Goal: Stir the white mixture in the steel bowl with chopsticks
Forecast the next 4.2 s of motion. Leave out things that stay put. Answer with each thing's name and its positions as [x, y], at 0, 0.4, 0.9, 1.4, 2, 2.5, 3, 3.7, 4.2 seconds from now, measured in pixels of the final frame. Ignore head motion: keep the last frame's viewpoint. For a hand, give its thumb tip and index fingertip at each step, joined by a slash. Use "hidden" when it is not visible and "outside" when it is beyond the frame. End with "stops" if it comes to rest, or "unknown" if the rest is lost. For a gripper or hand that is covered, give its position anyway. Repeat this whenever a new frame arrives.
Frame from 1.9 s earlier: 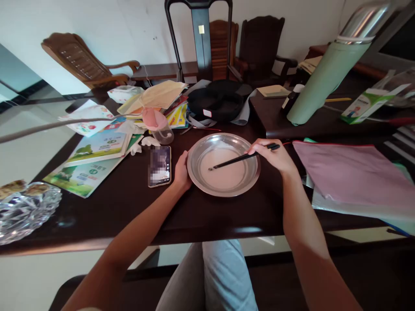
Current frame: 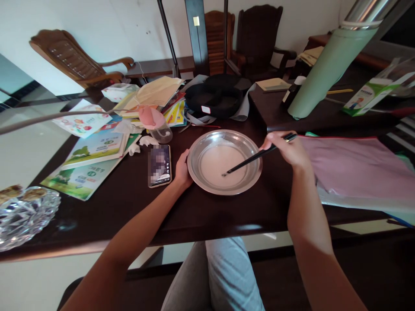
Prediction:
pair of black chopsticks: [259, 155] [269, 150] [268, 149] [269, 149] [268, 154] [268, 153] [268, 153] [245, 154] [247, 155]
right hand: [265, 135]/[263, 149] [275, 127]/[271, 144] [274, 128]/[270, 144] [275, 128]/[271, 143] [272, 132]/[271, 147] [272, 132]/[270, 147] [271, 132]/[269, 147] [251, 142]/[249, 152] [253, 141]/[251, 152]

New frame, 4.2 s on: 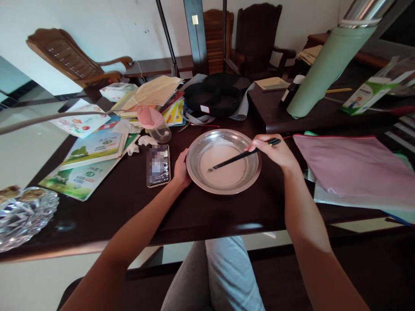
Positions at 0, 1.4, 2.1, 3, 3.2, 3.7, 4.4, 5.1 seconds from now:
pair of black chopsticks: [246, 155] [259, 152] [246, 150] [245, 154] [262, 147] [263, 148] [254, 155] [255, 147]
right hand: [252, 141]/[250, 151] [264, 132]/[263, 147] [252, 139]/[251, 148] [253, 139]/[251, 151] [268, 128]/[265, 144] [269, 128]/[266, 144] [259, 136]/[257, 150] [261, 131]/[259, 144]

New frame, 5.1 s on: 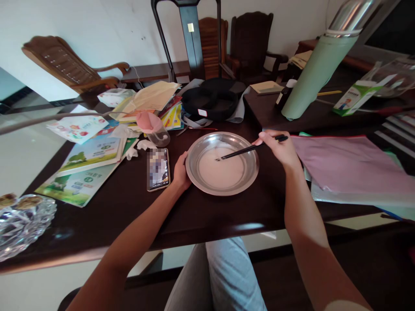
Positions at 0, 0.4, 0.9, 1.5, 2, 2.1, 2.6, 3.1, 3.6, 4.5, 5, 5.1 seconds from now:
pair of black chopsticks: [252, 149] [244, 154] [244, 153] [254, 149] [257, 150] [258, 154] [257, 153] [257, 154] [255, 155] [259, 151] [256, 154] [247, 155]
right hand: [257, 133]/[256, 145] [250, 141]/[247, 151] [251, 140]/[249, 150] [258, 133]/[257, 146] [261, 132]/[259, 146] [262, 133]/[261, 149] [261, 133]/[260, 148] [261, 133]/[260, 148] [260, 134]/[259, 150] [263, 131]/[261, 147] [260, 133]/[259, 148] [252, 140]/[250, 152]

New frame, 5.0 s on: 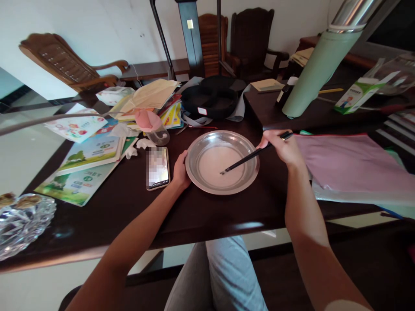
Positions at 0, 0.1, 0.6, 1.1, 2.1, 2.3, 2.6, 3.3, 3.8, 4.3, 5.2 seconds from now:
pair of black chopsticks: [257, 153] [247, 154] [243, 154] [245, 151] [250, 147] [261, 149] [252, 146] [257, 153] [250, 154] stops
right hand: [261, 131]/[260, 147] [252, 138]/[251, 150] [250, 140]/[248, 151] [251, 139]/[249, 149] [255, 134]/[253, 145] [265, 128]/[263, 145] [258, 133]/[255, 144] [260, 133]/[260, 148] [255, 137]/[254, 150] stops

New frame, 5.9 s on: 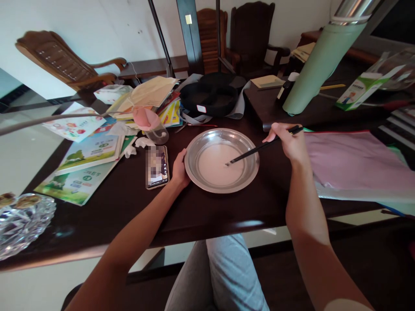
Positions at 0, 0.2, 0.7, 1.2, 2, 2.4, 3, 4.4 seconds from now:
pair of black chopsticks: [265, 145] [246, 151] [246, 148] [249, 146] [246, 151] [249, 151] [250, 146] [252, 145]
right hand: [269, 124]/[266, 141] [253, 136]/[252, 147] [253, 134]/[250, 146] [256, 131]/[253, 143] [252, 137]/[251, 147] [254, 136]/[253, 148] [256, 135]/[253, 147] [257, 132]/[255, 144]

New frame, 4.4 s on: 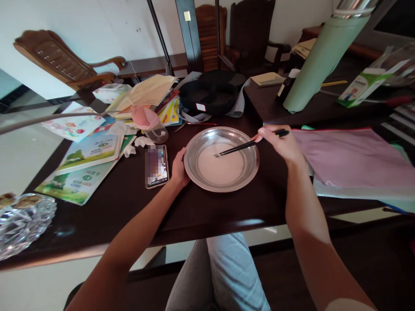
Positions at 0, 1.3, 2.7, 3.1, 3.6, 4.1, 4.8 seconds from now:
pair of black chopsticks: [252, 143] [244, 148] [245, 149] [250, 150] [246, 150] [244, 151] [263, 142]
right hand: [257, 130]/[255, 142] [250, 137]/[248, 147] [251, 136]/[249, 148] [255, 133]/[253, 146] [252, 136]/[250, 148] [250, 137]/[248, 148] [268, 122]/[265, 138]

